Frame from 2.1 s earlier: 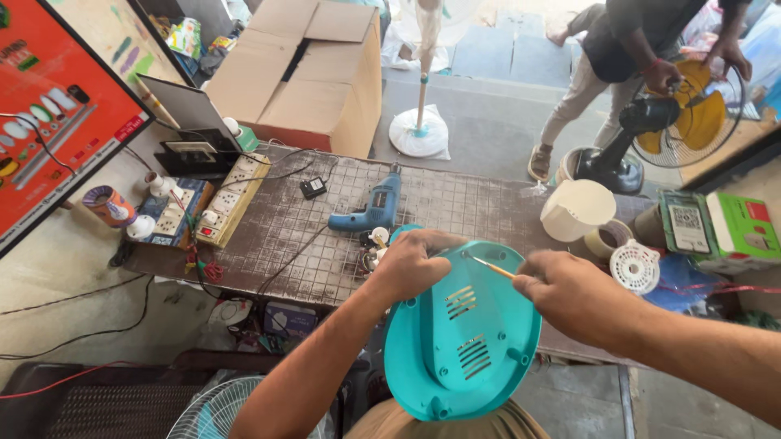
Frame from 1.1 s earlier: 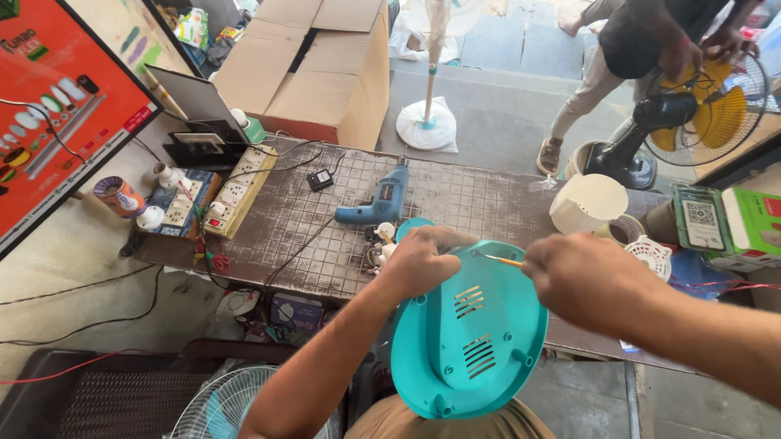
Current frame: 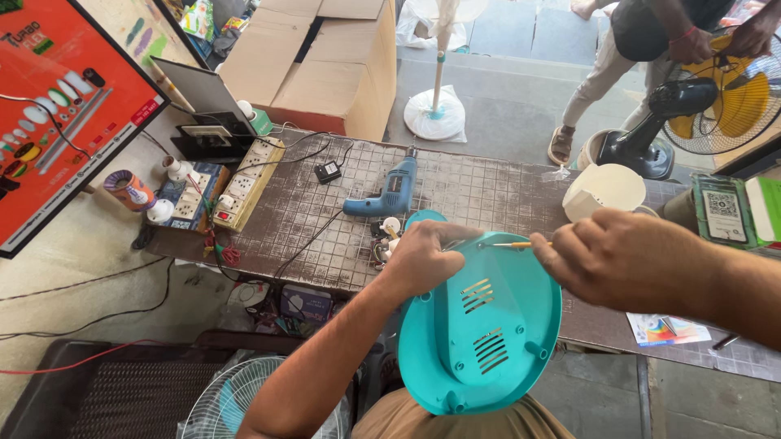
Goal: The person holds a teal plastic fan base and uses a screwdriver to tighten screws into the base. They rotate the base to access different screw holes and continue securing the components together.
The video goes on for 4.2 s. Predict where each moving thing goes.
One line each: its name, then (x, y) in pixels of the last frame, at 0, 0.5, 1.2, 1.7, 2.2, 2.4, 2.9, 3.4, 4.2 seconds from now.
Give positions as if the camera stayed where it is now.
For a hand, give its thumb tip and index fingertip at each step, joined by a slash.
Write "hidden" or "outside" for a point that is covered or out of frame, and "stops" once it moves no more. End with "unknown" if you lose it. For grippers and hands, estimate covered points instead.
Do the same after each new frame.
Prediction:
teal plastic fan base: (480, 322) (478, 327) (474, 318) (438, 296) (405, 267) (399, 266) (414, 262) (422, 267) (435, 260)
yellow and green screwdriver: (528, 245) (536, 269) (520, 264) (618, 299) (612, 260) (598, 241) (579, 234) (576, 236) (594, 249)
left hand: (455, 259)/(482, 231) (453, 264)/(483, 237) (442, 256)/(469, 231) (376, 246)/(386, 217) (337, 225)/(329, 207) (327, 227)/(319, 208) (343, 217)/(337, 198) (365, 206)/(363, 189) (444, 179)/(454, 167)
right hand: (579, 273)/(535, 243) (552, 282)/(547, 249) (530, 267)/(531, 280) (598, 301)/(601, 303) (595, 259)/(599, 255) (586, 244)/(588, 236) (573, 235)/(578, 230) (572, 239)/(577, 233) (566, 253)/(566, 247)

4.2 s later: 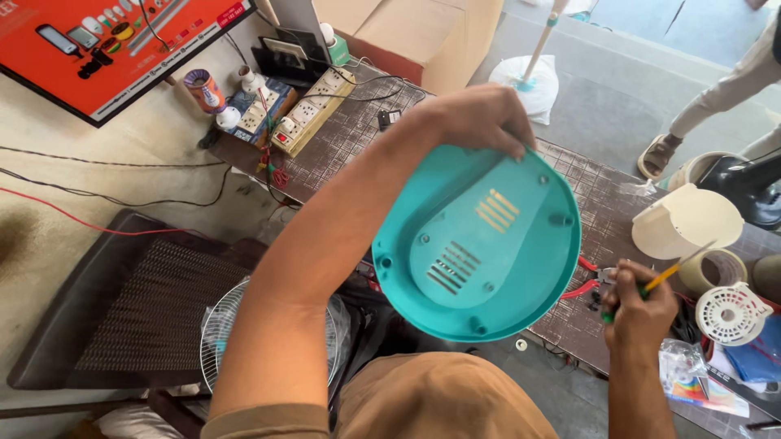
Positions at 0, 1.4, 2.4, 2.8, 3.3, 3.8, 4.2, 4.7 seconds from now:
teal plastic fan base: (476, 239) (478, 280) (474, 277) (474, 279) (479, 285) (482, 288) (488, 294) (493, 296)
yellow and green screwdriver: (659, 279) (555, 296) (481, 240) (490, 234) (501, 237) (485, 250) (489, 254) (555, 300)
left hand: (512, 156)/(528, 147) (412, 268)/(424, 251) (411, 263)/(421, 242) (413, 243)/(430, 222) (411, 249)/(441, 221) (464, 270)/(463, 194) (464, 284)/(462, 204) (466, 286)/(462, 213)
right hand: (623, 274)/(625, 268) (521, 294)/(517, 293) (457, 256)/(458, 248) (467, 247)/(470, 241) (472, 251)/(477, 250) (463, 262)/(465, 256) (475, 270)/(472, 264) (573, 337)/(578, 298)

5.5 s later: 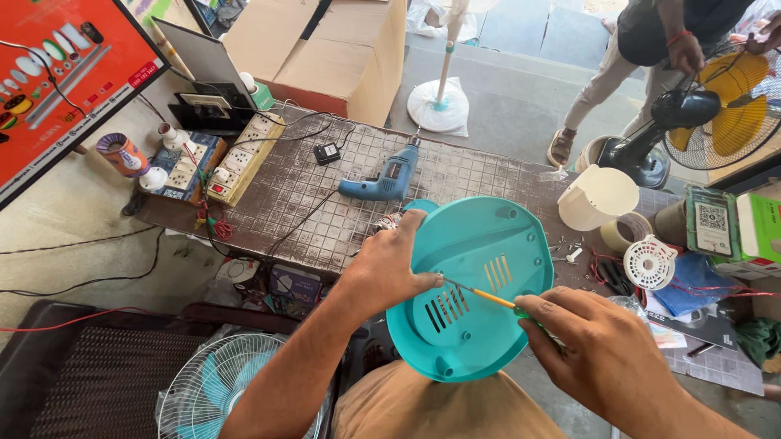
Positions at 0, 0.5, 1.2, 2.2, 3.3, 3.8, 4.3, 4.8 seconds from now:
teal plastic fan base: (470, 289) (471, 289) (492, 290) (488, 288) (493, 290) (494, 291) (491, 294) (476, 292)
yellow and green screwdriver: (505, 304) (505, 305) (521, 304) (529, 295) (523, 290) (522, 292) (528, 293) (506, 293)
left hand: (440, 283)/(419, 214) (442, 283)/(421, 216) (434, 280)/(440, 274) (432, 281)/(434, 279) (438, 277)/(440, 275) (438, 276)/(442, 273) (438, 277)/(440, 277) (419, 268)/(419, 269)
right hand: (527, 330)/(518, 299) (515, 330)/(520, 301) (570, 346)/(536, 305) (540, 315)/(532, 289) (572, 321)/(537, 289) (556, 318)/(537, 295) (545, 307)/(553, 292) (521, 297)/(521, 286)

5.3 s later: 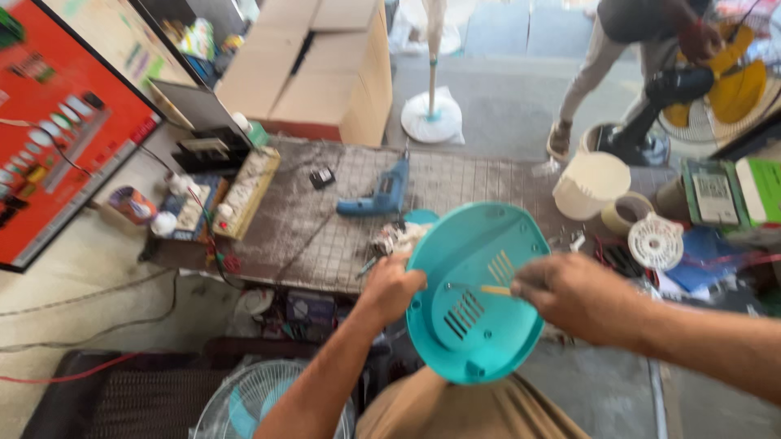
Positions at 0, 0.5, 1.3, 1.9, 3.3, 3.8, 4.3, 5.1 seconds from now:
teal plastic fan base: (477, 293) (477, 292) (490, 292) (495, 297) (489, 290) (485, 287) stops
yellow and green screwdriver: (502, 290) (500, 286) (509, 296) (526, 309) (522, 301) (513, 307) (510, 288) (508, 291)
left hand: (424, 285)/(422, 281) (418, 278)/(418, 281) (434, 280)/(436, 278) (442, 281)/(446, 281) (440, 281)/(442, 275) (431, 285)/(437, 277) (433, 276)/(438, 272) (434, 278)/(436, 275)
right hand: (500, 308)/(501, 297) (535, 308)/(515, 287) (552, 321)/(522, 288) (544, 319)/(543, 308) (535, 310)/(531, 301) (535, 319)/(531, 320) (562, 312)/(529, 276) (554, 320)/(517, 291)

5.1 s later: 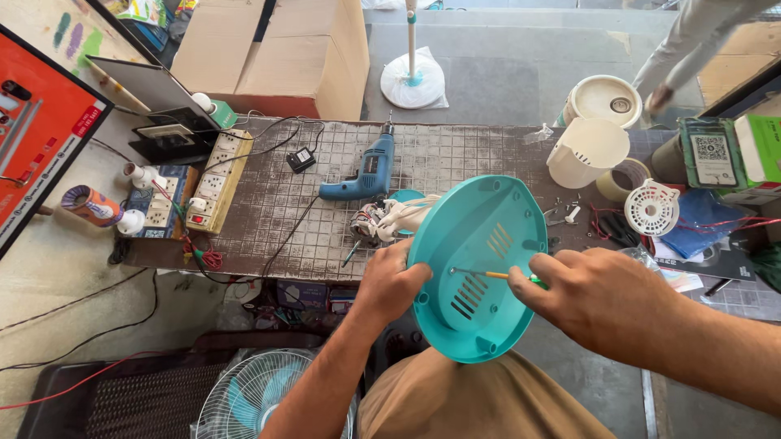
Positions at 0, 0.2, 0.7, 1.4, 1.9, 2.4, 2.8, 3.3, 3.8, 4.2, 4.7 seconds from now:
teal plastic fan base: (477, 268) (476, 269) (479, 270) (479, 268) (478, 263) (479, 262) (477, 264) (465, 227) (463, 263) (468, 275) (438, 260)
yellow and green screwdriver: (504, 277) (504, 281) (504, 284) (501, 285) (499, 273) (500, 266) (502, 283) (487, 236) (481, 267) (486, 287) (516, 249)
left hand: (424, 268)/(426, 262) (424, 268)/(424, 269) (429, 274)/(429, 267) (430, 277)/(430, 271) (428, 272)/(427, 267) (429, 270)/(428, 265) (429, 269)/(428, 266) (409, 227)/(410, 227) (407, 259)/(402, 259) (415, 278)/(407, 276) (371, 261)/(377, 264)
right hand: (555, 305)/(514, 276) (549, 310)/(514, 277) (524, 297)/(513, 286) (513, 293)/(507, 288) (543, 308)/(522, 269) (550, 295)/(523, 263) (516, 279)/(512, 274) (532, 259)/(498, 227) (526, 295)/(492, 260) (518, 313)/(501, 297) (540, 270)/(536, 263)

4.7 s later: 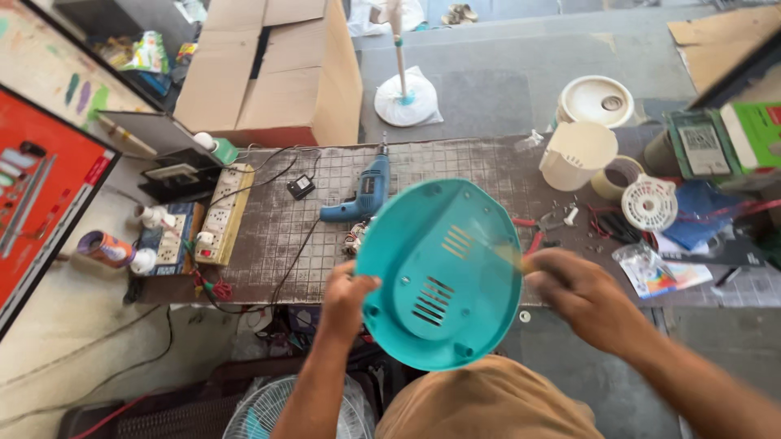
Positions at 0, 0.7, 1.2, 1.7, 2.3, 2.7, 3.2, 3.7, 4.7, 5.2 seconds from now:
teal plastic fan base: (439, 274) (420, 242) (422, 275) (434, 300) (444, 281) (453, 277) (454, 266) (453, 260) (429, 261) (429, 251)
yellow and green screwdriver: (512, 260) (497, 219) (488, 195) (511, 206) (568, 224) (597, 232) (570, 196) (614, 210) (467, 199) (462, 213)
left hand: (374, 279)/(380, 281) (422, 322)/(420, 307) (315, 254)/(299, 228) (406, 240)/(428, 244) (432, 209)/(446, 218) (441, 212)/(445, 219) (434, 191)/(430, 188) (439, 185)/(447, 173) (421, 182)/(450, 176) (405, 163)/(456, 162)
right hand: (537, 279)/(534, 272) (483, 276)/(482, 250) (473, 209)/(464, 202) (504, 222)/(499, 198) (526, 274)/(500, 264) (575, 231)/(570, 237) (580, 198)/(573, 195) (582, 211)/(581, 208) (449, 217)/(446, 218) (451, 215)/(448, 206)

